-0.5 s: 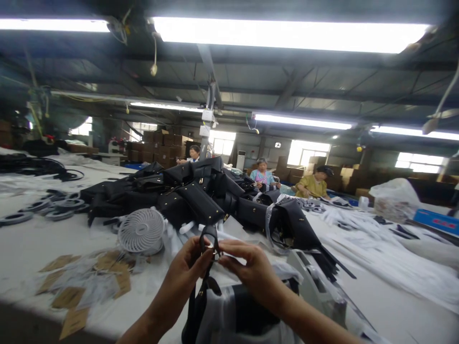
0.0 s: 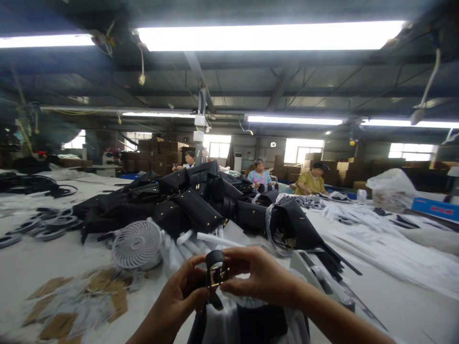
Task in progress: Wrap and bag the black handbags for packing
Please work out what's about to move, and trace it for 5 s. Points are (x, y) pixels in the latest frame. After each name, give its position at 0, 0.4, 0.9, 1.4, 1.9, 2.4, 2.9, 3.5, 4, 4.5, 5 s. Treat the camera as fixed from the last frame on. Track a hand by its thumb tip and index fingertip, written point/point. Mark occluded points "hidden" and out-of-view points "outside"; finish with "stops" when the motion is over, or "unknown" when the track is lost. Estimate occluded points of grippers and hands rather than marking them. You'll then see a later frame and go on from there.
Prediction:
black handbag with buckle strap: (247, 320) (244, 314) (243, 301) (237, 313) (211, 316) (204, 308) (232, 315) (236, 322) (236, 320) (234, 325) (231, 331)
left hand: (212, 285)/(212, 260) (194, 302)/(191, 303) (218, 282)/(225, 260) (182, 311)/(186, 310) (170, 293)/(181, 284) (181, 262)/(183, 261) (212, 296)/(210, 284) (212, 302)/(215, 294) (213, 303)/(214, 295) (211, 302)/(211, 293) (204, 298)/(201, 293)
right hand: (221, 295)/(213, 271) (234, 283)/(226, 270) (237, 266)/(221, 246) (243, 253)/(227, 231) (194, 284)/(178, 267) (188, 267)/(181, 259) (225, 276)/(219, 265) (231, 294)/(224, 284) (226, 287)/(219, 286) (215, 296)/(208, 295) (209, 315)/(202, 301)

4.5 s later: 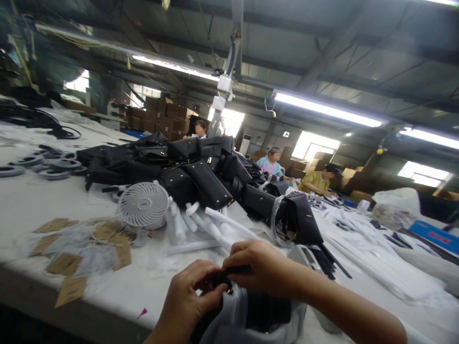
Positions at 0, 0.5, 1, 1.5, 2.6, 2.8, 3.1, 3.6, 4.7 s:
black handbag with buckle strap: (250, 313) (246, 318) (241, 316) (237, 314) (242, 305) (243, 307) (241, 313) (230, 320) (217, 310)
left hand: (225, 284)/(224, 274) (218, 279)/(211, 269) (147, 316)/(147, 309) (161, 323)/(162, 314) (205, 284)/(207, 287) (202, 285)/(202, 289) (207, 287)/(210, 292) (208, 286)/(213, 283) (200, 276)/(207, 280)
right hand: (232, 280)/(223, 277) (223, 297)/(216, 281) (225, 294)/(216, 279) (223, 293)/(213, 275) (252, 263)/(234, 248) (250, 260)/(237, 243) (244, 251)/(236, 238) (230, 305)/(224, 285) (217, 284)/(219, 284)

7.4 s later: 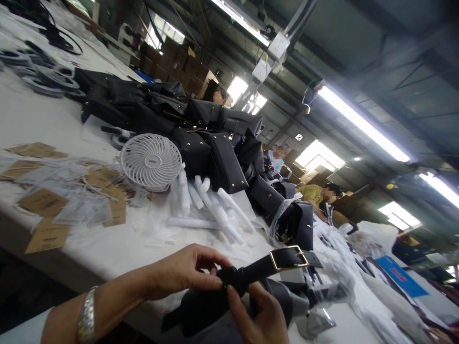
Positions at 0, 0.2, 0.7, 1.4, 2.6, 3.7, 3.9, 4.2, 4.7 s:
black handbag with buckle strap: (237, 308) (233, 306) (243, 298) (276, 305) (274, 317) (268, 310) (261, 307) (260, 303) (264, 314)
left hand: (226, 287)/(234, 272) (227, 285)/(234, 273) (225, 275)/(230, 258) (339, 248)/(309, 246) (318, 273)/(310, 240) (287, 250)/(302, 248) (272, 252)/(285, 244) (254, 267)/(261, 255) (295, 261)/(274, 264)
right hand: (229, 286)/(225, 282) (229, 284)/(225, 285) (229, 273)/(225, 266) (366, 280)/(328, 268) (333, 275)/(298, 281) (309, 270)/(285, 251) (319, 274)/(287, 252) (347, 269)/(305, 250) (358, 266)/(344, 255)

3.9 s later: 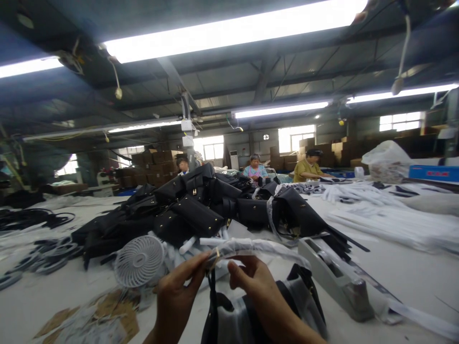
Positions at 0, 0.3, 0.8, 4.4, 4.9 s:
black handbag with buckle strap: (251, 315) (254, 312) (263, 320) (252, 297) (252, 297)
translucent plastic strap sleeve: hidden hidden hidden (362, 273) outside
left hand: (208, 266)/(211, 255) (212, 285)/(215, 272) (227, 260)/(228, 271) unknown
right hand: (227, 259)/(225, 257) (244, 242)/(234, 246) (281, 227)/(270, 227) (374, 282)/(377, 286) outside

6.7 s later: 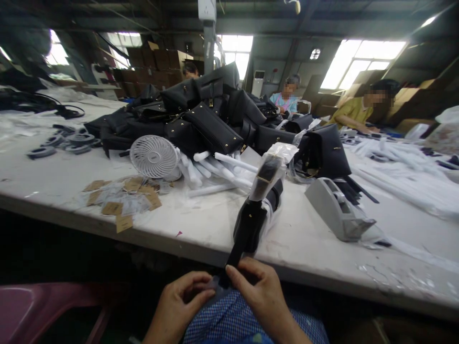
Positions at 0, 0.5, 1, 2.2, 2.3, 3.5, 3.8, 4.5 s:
black handbag with buckle strap: (258, 212) (259, 212) (261, 207) (268, 199) (267, 199) (265, 200) (260, 206) (259, 200)
translucent plastic strap sleeve: (214, 290) (218, 288) (228, 282) (235, 261) (235, 261) (231, 257) (235, 249) (238, 239)
left hand: (213, 291)/(212, 281) (212, 292)/(210, 283) (226, 272)/(221, 263) (243, 228)/(240, 226) (243, 226)/(240, 225) (242, 220)/(241, 227) (243, 220)/(240, 227) (237, 219)/(236, 219)
right hand: (229, 267)/(228, 278) (232, 269)/(229, 277) (243, 260)/(237, 260) (250, 227)/(241, 235) (249, 222)/(243, 236) (245, 223)/(242, 240) (255, 230)/(250, 230) (241, 220)/(241, 234)

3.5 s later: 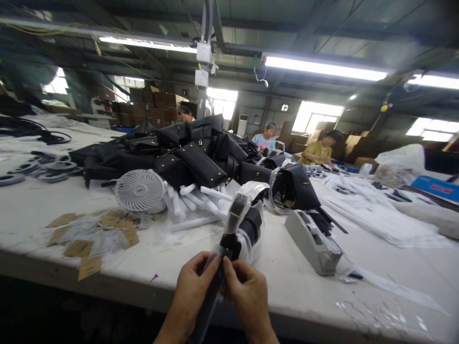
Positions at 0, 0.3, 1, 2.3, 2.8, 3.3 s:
black handbag with buckle strap: (244, 234) (241, 243) (242, 239) (240, 235) (240, 237) (242, 233)
translucent plastic strap sleeve: (209, 301) (214, 291) (218, 279) (215, 277) (209, 293) (211, 303)
left hand: (222, 256)/(222, 264) (223, 256)/(220, 265) (218, 256)/(217, 256) unknown
right hand: (224, 259)/(222, 280) (233, 267)/(229, 267) (221, 257)/(222, 273) (223, 255)/(221, 278) (224, 257)/(223, 281) (227, 257)/(225, 278)

